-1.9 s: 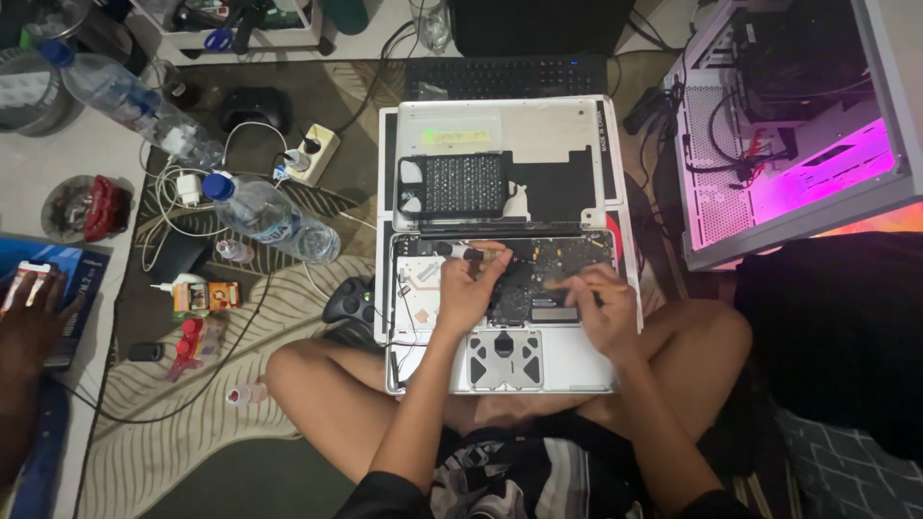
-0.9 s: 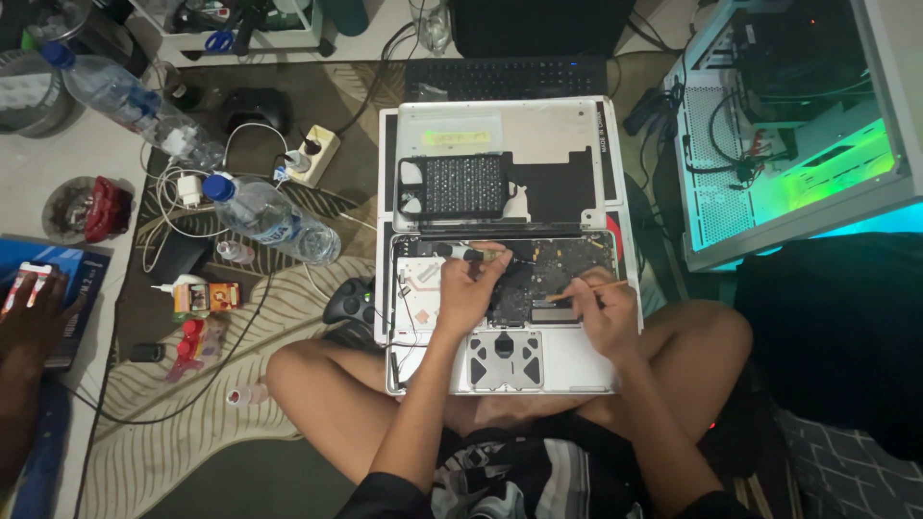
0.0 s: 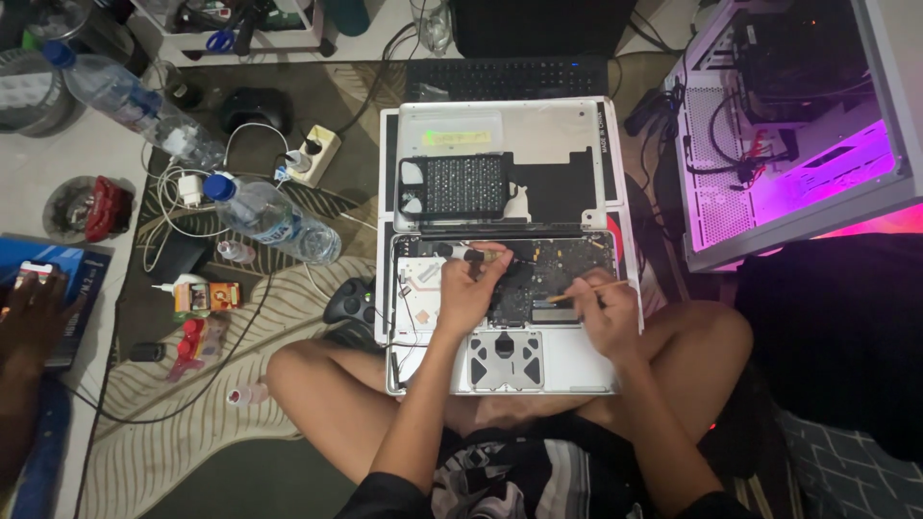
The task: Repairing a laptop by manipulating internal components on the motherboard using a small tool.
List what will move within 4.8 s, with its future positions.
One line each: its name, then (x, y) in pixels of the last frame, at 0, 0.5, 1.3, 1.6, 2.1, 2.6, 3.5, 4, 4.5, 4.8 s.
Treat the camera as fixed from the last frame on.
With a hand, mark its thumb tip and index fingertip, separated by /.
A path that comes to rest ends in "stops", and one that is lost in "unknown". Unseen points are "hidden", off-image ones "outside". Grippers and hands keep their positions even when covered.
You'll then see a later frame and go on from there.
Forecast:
left hand: (509, 254)/(506, 250) (509, 257)/(505, 253) (509, 256)/(507, 252) (507, 252)/(507, 248) (497, 256)/(494, 261) (494, 259)/(491, 266) (493, 257)/(490, 266) (494, 258)/(491, 265) (495, 257)/(489, 272) (494, 256)/(486, 275)

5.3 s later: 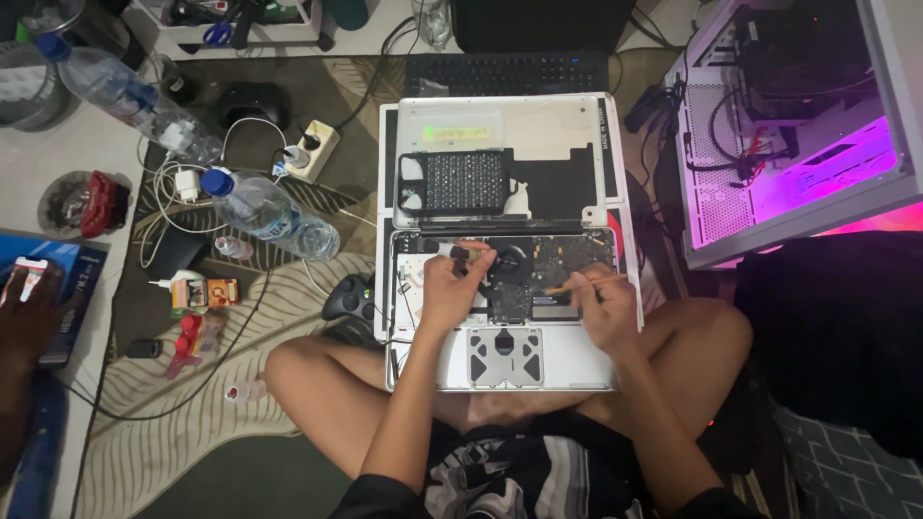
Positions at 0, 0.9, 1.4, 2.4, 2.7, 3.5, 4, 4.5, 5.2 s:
small wooden-handled brush: (584, 284) (582, 281) (582, 280) (584, 280) (583, 279) (571, 284) (556, 292) stops
right hand: (575, 274)/(566, 294) (575, 274)/(565, 292) (573, 275)/(564, 292) (577, 274)/(564, 287) (576, 272)/(564, 288) (556, 278)/(551, 295) (543, 282)/(535, 299) (543, 287)/(536, 306) (545, 287)/(540, 308)

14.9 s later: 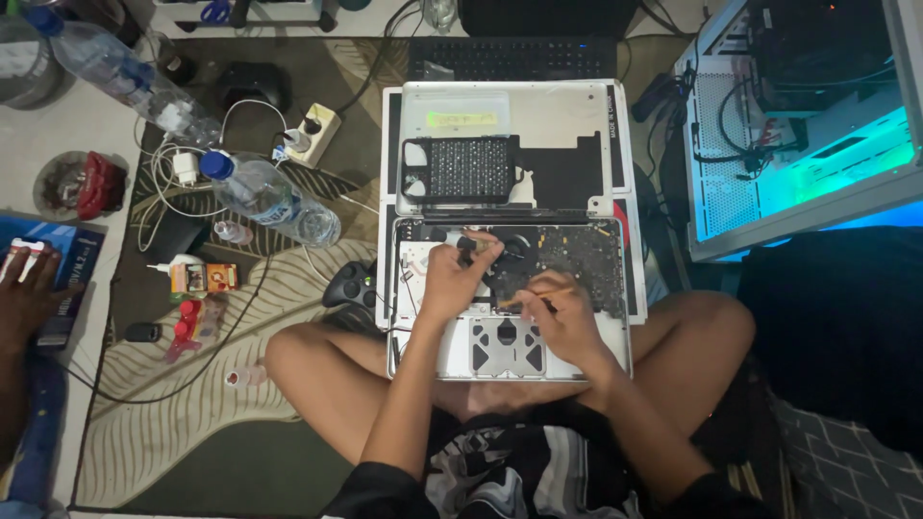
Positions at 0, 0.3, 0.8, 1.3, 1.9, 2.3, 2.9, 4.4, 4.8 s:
small wooden-handled brush: (537, 297) (536, 292) (543, 296) (547, 294) (545, 291) (560, 282) (580, 272) (580, 274) (590, 274)
right hand: (520, 291)/(521, 309) (521, 292)/(515, 298) (527, 289)/(531, 316) (531, 287)/(529, 305) (531, 284)/(531, 308) (545, 275)/(539, 292) (576, 268)/(567, 293) (576, 263)/(564, 285) (582, 264)/(570, 286)

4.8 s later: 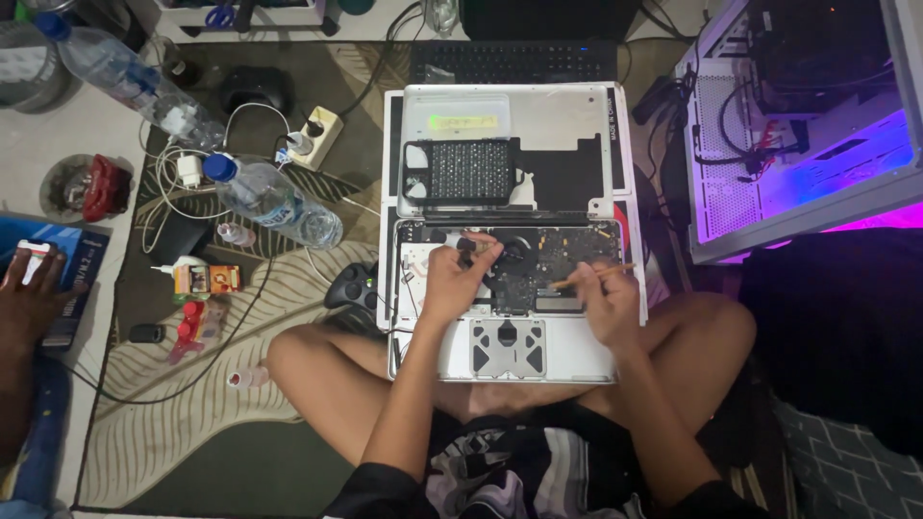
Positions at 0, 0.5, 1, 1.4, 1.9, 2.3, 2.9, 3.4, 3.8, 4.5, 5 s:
small wooden-handled brush: (591, 275) (590, 280) (586, 277) (590, 275) (591, 279) (584, 275) (580, 263) (579, 243) (599, 245) (613, 253) (633, 248)
right hand: (583, 266)/(572, 287) (584, 269)/(570, 292) (581, 264)/(568, 284) (581, 264)/(570, 286) (583, 267)/(571, 289) (580, 262)/(568, 284) (562, 258)/(564, 285) (563, 236)/(555, 246) (588, 242)/(582, 255) (606, 238)/(595, 256) (629, 231)/(619, 242)

